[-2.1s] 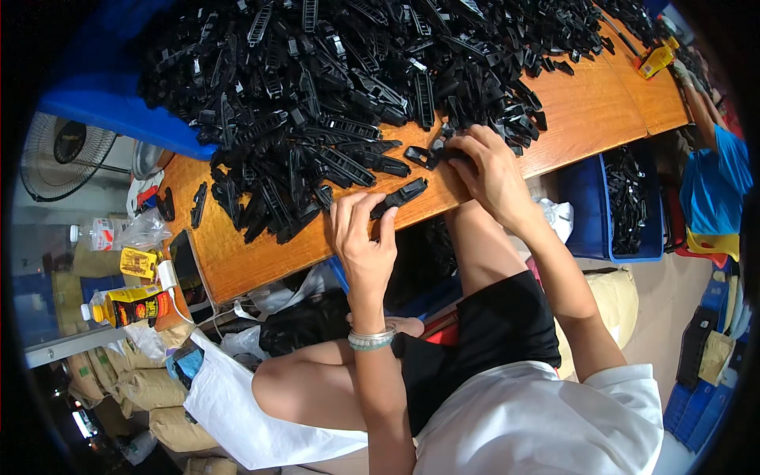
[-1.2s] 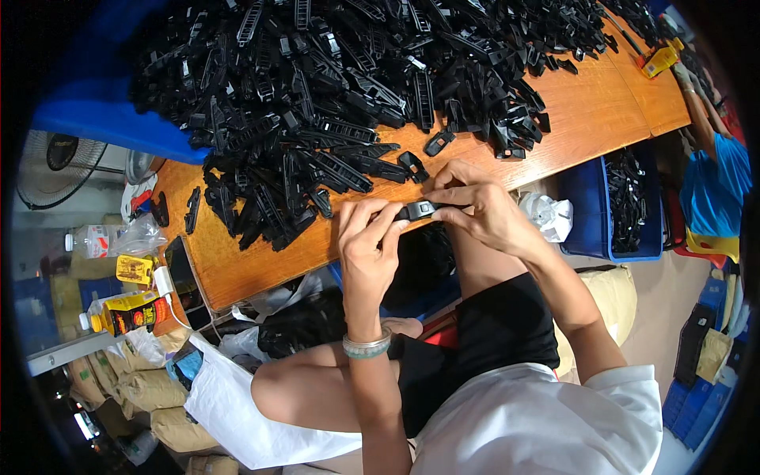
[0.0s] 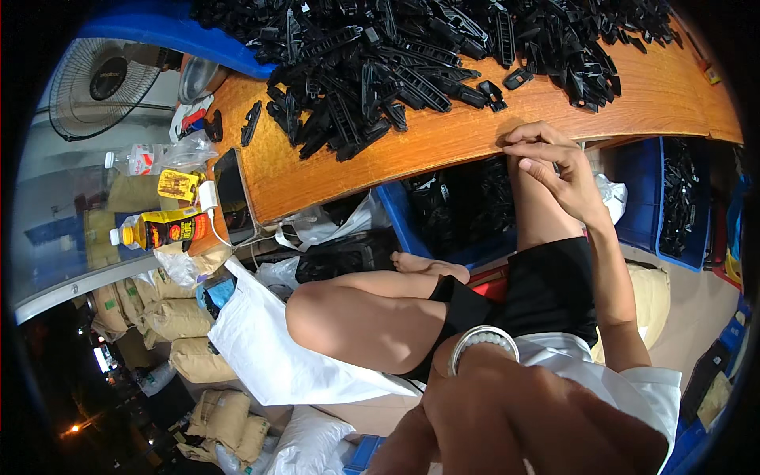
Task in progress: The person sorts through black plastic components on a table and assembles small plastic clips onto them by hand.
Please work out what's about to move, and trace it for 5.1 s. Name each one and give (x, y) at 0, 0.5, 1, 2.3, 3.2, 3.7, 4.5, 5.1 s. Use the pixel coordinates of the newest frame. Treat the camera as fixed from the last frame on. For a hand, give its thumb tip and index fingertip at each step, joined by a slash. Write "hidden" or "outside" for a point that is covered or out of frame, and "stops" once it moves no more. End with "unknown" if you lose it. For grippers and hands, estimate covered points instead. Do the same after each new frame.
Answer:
small black plastic clip: (492, 96) (492, 96) (492, 96) (505, 133) hidden hidden hidden hidden
long black plastic base: hidden hidden hidden hidden (446, 118) (480, 110) (479, 109) hidden
small black plastic clip: (517, 78) (517, 78) (517, 78) (517, 78) (509, 98) (531, 110) (499, 107) hidden
left hand: (599, 370)/(604, 344) (541, 419)/(566, 391) (458, 168)/(462, 164) (478, 146)/(478, 128) (450, 129)/(453, 110) (492, 135)/(481, 112) (467, 125)/(468, 101) (466, 140)/(467, 127)
right hand: (520, 168)/(508, 152) (519, 169)/(507, 153) (524, 134)/(516, 120) (517, 150)/(510, 127) (514, 118)/(511, 95) (533, 126)/(535, 102) (512, 130)/(510, 108) (586, 125)/(592, 111)

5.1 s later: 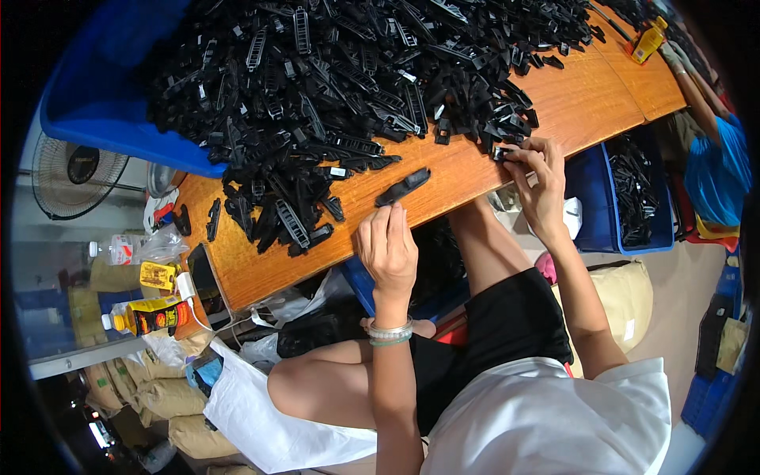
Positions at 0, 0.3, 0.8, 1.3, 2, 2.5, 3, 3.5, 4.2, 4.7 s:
long black plastic base: (403, 186) (421, 172) (423, 194) hidden hidden hidden hidden hidden hidden hidden
small black plastic clip: (506, 154) (469, 172) (439, 184) hidden hidden hidden hidden hidden hidden hidden
long black plastic base: (376, 163) (376, 163) (376, 163) (378, 159) (372, 194) (401, 203) (415, 246) hidden hidden hidden
small black plastic clip: hidden hidden hidden hidden (454, 148) (429, 191) (435, 235) hidden hidden hidden
long black plastic base: hidden hidden hidden hidden hidden hidden hidden (408, 178) (420, 201) (421, 204)
small black plastic clip: hidden hidden hidden hidden hidden hidden hidden (490, 142) (469, 183) (449, 193)
left hand: (400, 211)/(397, 200) (410, 196)/(386, 178) (404, 208)/(403, 193) (382, 179)/(376, 158) (383, 197)/(378, 176) (396, 214)/(390, 199) (409, 205)/(401, 182) (417, 185)/(413, 178) (406, 213)/(401, 197) (409, 214)/(404, 199)
right hand: (511, 165)/(514, 150) (477, 171)/(470, 158) (452, 192)/(441, 173) (456, 179)/(446, 168) (462, 144)/(443, 140) (437, 200)/(426, 179) (457, 235)/(441, 219) (497, 156)/(501, 143) (469, 193)/(471, 172) (459, 203)/(454, 185)

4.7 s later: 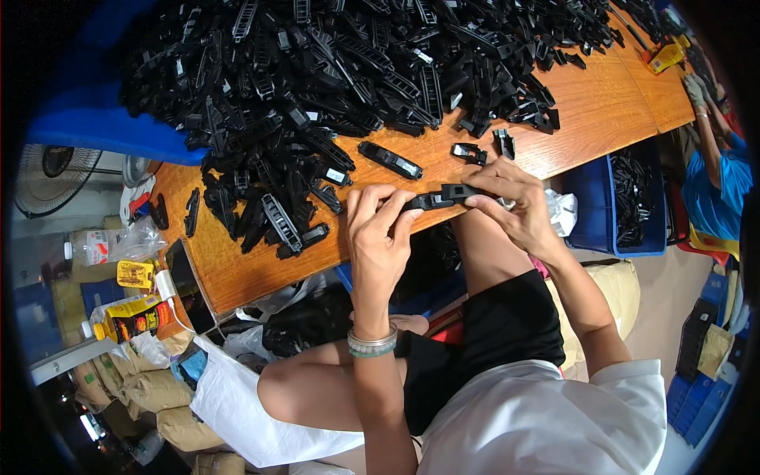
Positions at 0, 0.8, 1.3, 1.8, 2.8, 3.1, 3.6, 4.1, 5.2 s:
long black plastic base: (391, 160) (404, 166) (417, 191) (424, 193) hidden hidden hidden hidden hidden
small black plastic clip: (469, 153) (466, 149) (454, 186) (450, 188) hidden hidden hidden hidden hidden
long black plastic base: hidden hidden hidden hidden (375, 175) (415, 191) (420, 188) (415, 247) hidden
small black plastic clip: (503, 144) (503, 144) (503, 144) (503, 144) (472, 154) (444, 184) (442, 177) (432, 235) hidden
left hand: (413, 213)/(409, 195) (399, 175)/(389, 154) (398, 202)/(397, 184) (407, 205)/(409, 185) (365, 200)/(357, 188) (404, 205)/(401, 186) (406, 204)/(404, 188) (390, 222)/(379, 207) (404, 206)/(395, 193)
right hand: (469, 203)/(465, 184) (466, 157)/(464, 137) (463, 197)/(462, 175) (463, 202)/(455, 178) (480, 161)/(485, 148) (451, 188)/(440, 164) (455, 188)/(441, 164) (456, 230)/(439, 209) (494, 119)/(481, 113)

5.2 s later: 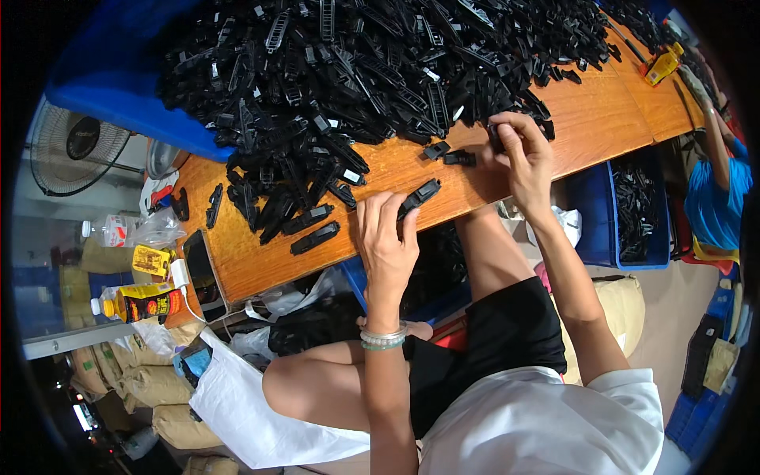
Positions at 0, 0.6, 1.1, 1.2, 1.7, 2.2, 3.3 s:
small black plastic clip: (496, 138) (448, 193) (452, 194) (448, 197) hidden hidden hidden
long black plastic base: hidden hidden hidden hidden hidden (335, 170) (415, 213)
small black plastic clip: (460, 158) (460, 158) (460, 158) (460, 158) (460, 158) (480, 151) (426, 202)
left hand: (415, 208)/(407, 195) (417, 213)/(412, 197) (416, 215)/(413, 200) (420, 213)/(417, 198) (330, 181)/(316, 163) (342, 178)/(329, 162) (405, 221)/(406, 207)
right hand: (497, 129)/(486, 124) (452, 205)/(445, 182) (461, 203)/(454, 185) (457, 207)/(451, 187) (459, 191)/(451, 173) (474, 165)/(475, 143) (447, 208)/(439, 189)

